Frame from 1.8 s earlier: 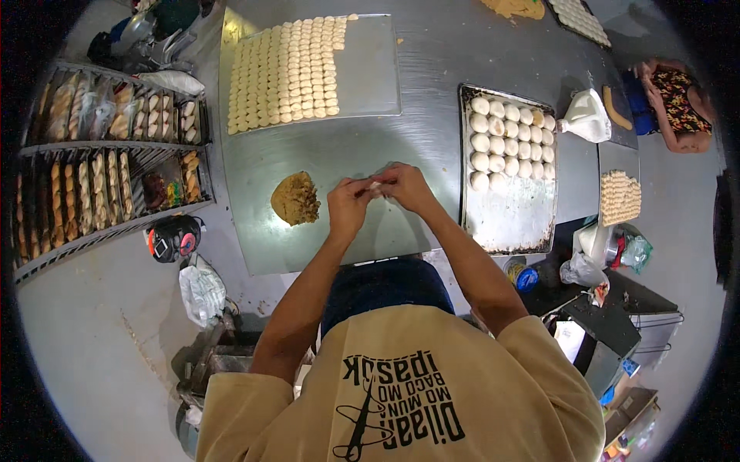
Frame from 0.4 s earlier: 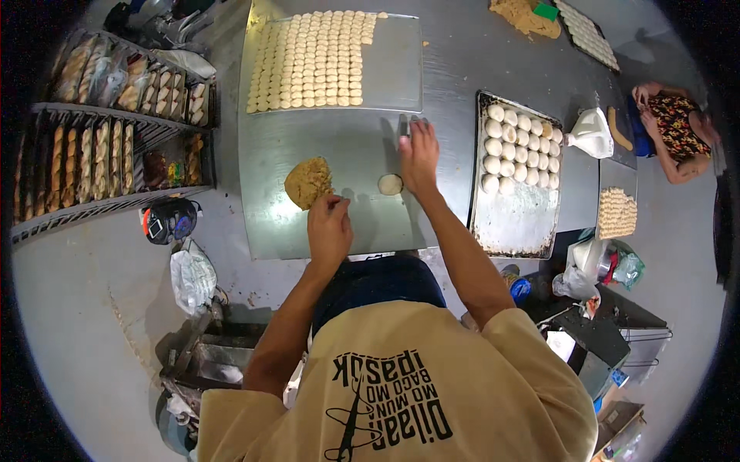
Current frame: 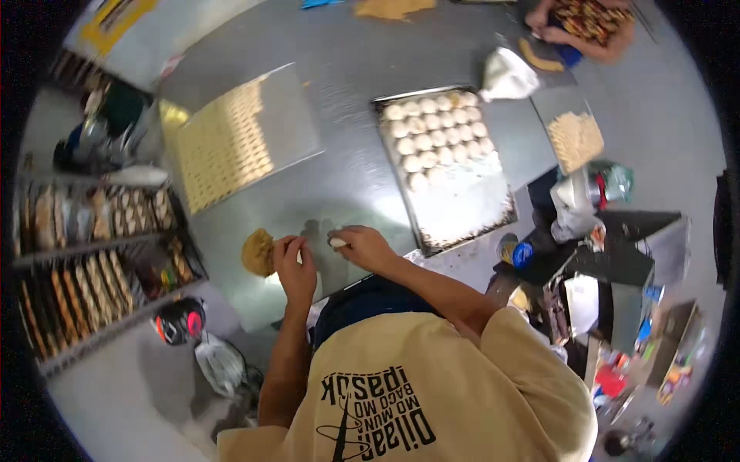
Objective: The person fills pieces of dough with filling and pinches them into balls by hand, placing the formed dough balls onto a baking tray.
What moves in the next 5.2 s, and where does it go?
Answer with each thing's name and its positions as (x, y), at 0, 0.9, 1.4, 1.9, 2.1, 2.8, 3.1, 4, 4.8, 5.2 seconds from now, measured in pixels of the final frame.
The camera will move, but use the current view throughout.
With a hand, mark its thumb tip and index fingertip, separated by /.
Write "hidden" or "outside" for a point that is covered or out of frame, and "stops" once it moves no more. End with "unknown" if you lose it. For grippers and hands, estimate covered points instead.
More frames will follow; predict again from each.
white filled dough ball: (338, 243) (453, 171) stops
white dough piece: (264, 77) (264, 77) (264, 77) (264, 77) (253, 74) (272, 218) (245, 236) (295, 334) (261, 296) (267, 286)
left hand: (303, 245)/(303, 240) (392, 218)/(392, 214) (335, 249)/(335, 244) (262, 239)/(261, 233) (270, 247)/(268, 243) (262, 215)/(279, 218) (243, 237)/(251, 225) (294, 334)/(292, 329) (260, 292)/(262, 287) (266, 283)/(266, 281)
right hand: (342, 251)/(337, 236) (454, 177)/(461, 167) (455, 177)/(465, 162) (285, 90)/(280, 81) (261, 76)/(255, 71) (280, 221)/(272, 207) (257, 230)/(254, 211) (274, 264)/(255, 253) (273, 216)/(277, 215) (289, 230)/(279, 212)

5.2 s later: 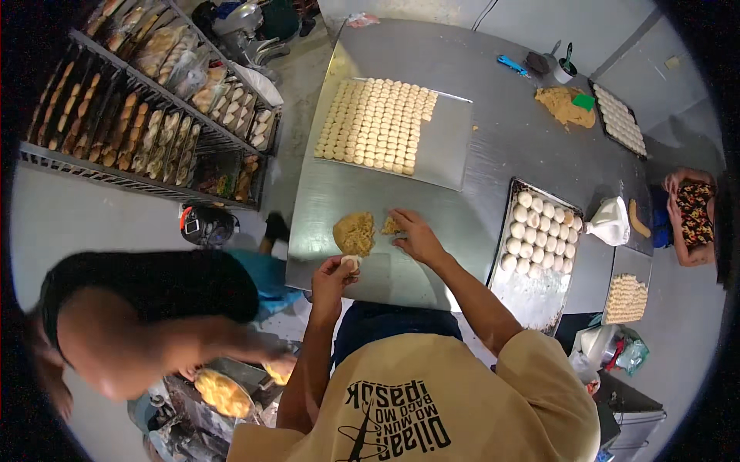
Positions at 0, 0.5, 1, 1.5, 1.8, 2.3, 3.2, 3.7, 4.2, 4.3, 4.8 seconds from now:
white dough piece: (350, 264) (387, 235) (384, 252) (339, 263) (321, 265) (320, 261) (437, 271) (427, 259) (426, 271) (429, 272) (443, 275)
lump of brown filling: (392, 224) (404, 241) (435, 248) (415, 250) hidden hidden (482, 259) (460, 263) (428, 262) (430, 262) (438, 263)
left hand: (350, 261)/(350, 259) (389, 230)/(391, 228) (380, 248)/(380, 245) (342, 260)/(345, 259) (328, 262)/(329, 261) (328, 260)/(330, 258) (429, 266)/(431, 258) (420, 252)/(423, 245) (422, 260)/(430, 257) (425, 265)/(433, 258) (435, 265)/(439, 254)
right hand: (394, 233)/(396, 213) (403, 242)/(406, 236) (435, 222)/(429, 226) (421, 234)/(413, 232) (420, 225)/(409, 237) (389, 257)/(390, 256) (505, 231)/(485, 249) (454, 275)/(456, 250) (427, 270)/(431, 251) (434, 268)/(443, 243) (444, 276)/(445, 259)

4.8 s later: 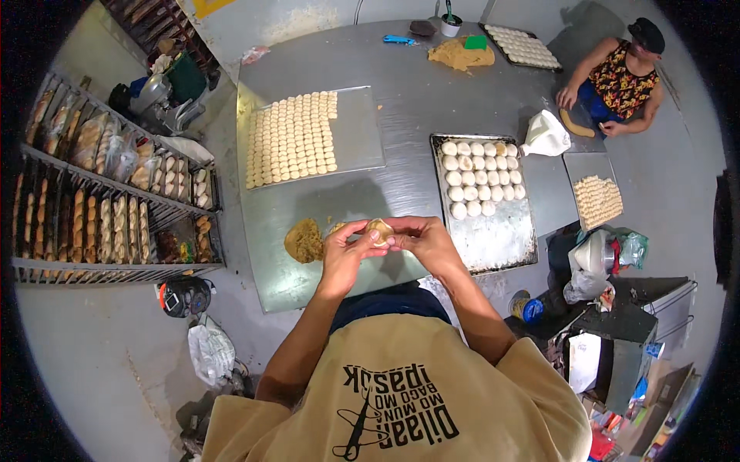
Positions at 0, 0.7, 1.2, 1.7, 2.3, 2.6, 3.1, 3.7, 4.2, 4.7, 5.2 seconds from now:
white dough piece: (379, 233) (302, 262) (320, 243) (367, 231) (377, 222) (381, 231) (382, 236) (383, 231) (384, 227) stops
lump of brown filling: (378, 230) (303, 262) (325, 243) (369, 233) (374, 220) (380, 230) (383, 236) hidden hidden hidden hidden
left hand: (376, 232)/(377, 223) (304, 261)/(307, 255) (319, 248)/(326, 237) (361, 239)/(358, 218) (374, 228)/(376, 217) (375, 229)/(385, 221) (374, 234)/(381, 224) (375, 231)/(375, 222) (382, 226)/(383, 227) (378, 233)/(378, 227) (388, 235)/(386, 222)
right hand: (387, 238)/(383, 224) (353, 231)/(351, 224) (352, 234)/(351, 231) (366, 241)/(364, 217) (383, 225)/(382, 212) (385, 230)/(378, 218) (386, 234)/(382, 221) (382, 231)/(379, 221) (386, 227)/(386, 220) (383, 231)/(384, 228) (391, 229)/(388, 225)

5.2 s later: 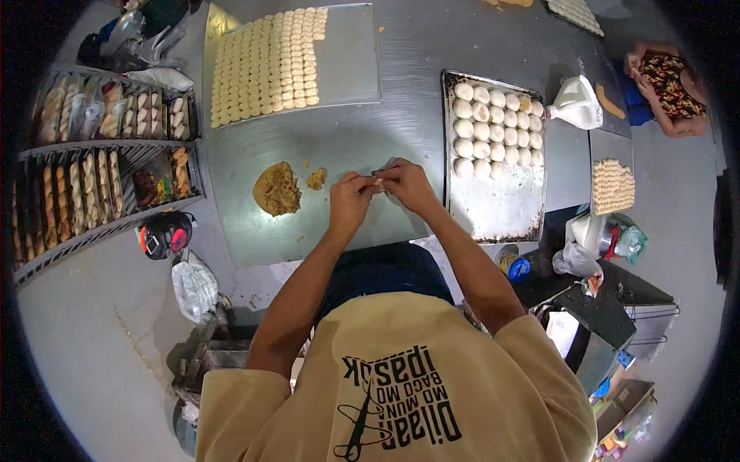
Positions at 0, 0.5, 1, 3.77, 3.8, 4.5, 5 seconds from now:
white dough piece: (378, 182) (376, 188) (375, 180) (513, 175) stops
white dough piece: (319, 37) (319, 37) (319, 37) (319, 37) (319, 37) (329, 47) (293, 122)
left hand: (376, 189)/(375, 173) (369, 184)/(374, 174) (363, 202)/(373, 185) (319, 213)/(319, 203) (310, 215)/(310, 205) (298, 184)/(299, 177) (296, 130)/(304, 116)
right hand: (381, 182)/(378, 177) (381, 191)/(373, 158) (382, 188)/(380, 181) (344, 69)/(346, 61) (335, 60)/(336, 51) (332, 48)/(338, 44) (308, 136)/(303, 106)

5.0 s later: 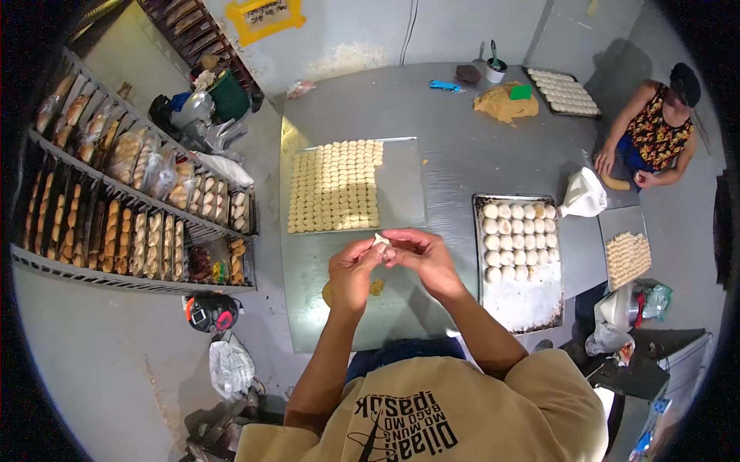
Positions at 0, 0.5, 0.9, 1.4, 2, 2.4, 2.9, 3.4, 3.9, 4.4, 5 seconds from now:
white dough piece: (380, 243) (383, 272) (331, 293) (320, 332) (331, 334) (333, 338) (334, 337) (346, 325) (328, 336) (352, 319) (346, 327)
lump of brown filling: (376, 286) (376, 286) (376, 286) (361, 295) (367, 297) (372, 298) (391, 289) (397, 286) (402, 284) stops
left hand: (379, 248)/(384, 238) (378, 277)/(380, 266) (328, 287)/(335, 285) (316, 327)/(323, 326) (328, 328)/(335, 328) (331, 333)/(337, 333) (334, 333)/(340, 333) (344, 320)/(350, 321) (327, 329)/(333, 329) (352, 311)/(356, 311) (345, 321)/(350, 321)
right hand: (390, 253)/(385, 231) (393, 269)/(389, 265) (367, 286)/(365, 273) (363, 304)/(360, 293) (375, 311)/(374, 307) (376, 301)/(375, 286) (392, 280)/(387, 277) (380, 269)/(379, 269) (380, 290)/(383, 289) (419, 260)/(407, 267) (399, 254)/(396, 269)

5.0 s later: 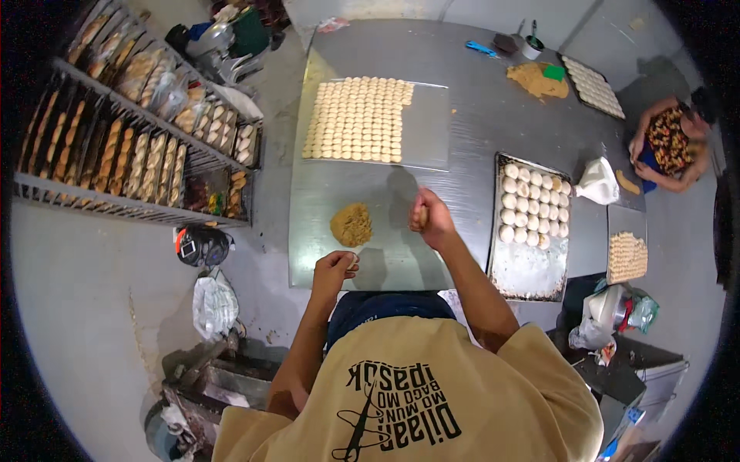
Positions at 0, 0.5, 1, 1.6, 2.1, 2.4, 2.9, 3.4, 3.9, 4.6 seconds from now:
white dough piece: (351, 261) (330, 284) (343, 272) (358, 257) (360, 261) (358, 262) (363, 252) (401, 227) (416, 221) hidden
lump of brown filling: (421, 216) hidden hidden (419, 220) (436, 218) (434, 213) (437, 201) (435, 212) (417, 215) hidden
left hand: (351, 254)/(356, 256) (334, 282)/(335, 279) (346, 269)/(349, 266) (361, 255)/(364, 253) (362, 257)/(366, 254) (361, 259)/(364, 257) (365, 251)/(368, 248) (396, 222)/(400, 221) (414, 219)/(418, 212) (412, 216)/(412, 209)
right hand: (420, 190)/(415, 205) (367, 205)/(361, 197) (383, 208)/(386, 208) (415, 211)/(416, 208) (446, 199)/(432, 198) (439, 184)/(424, 194) (453, 190)/(435, 186) (438, 218)/(433, 200) (428, 222)/(426, 203) (425, 219)/(423, 205)

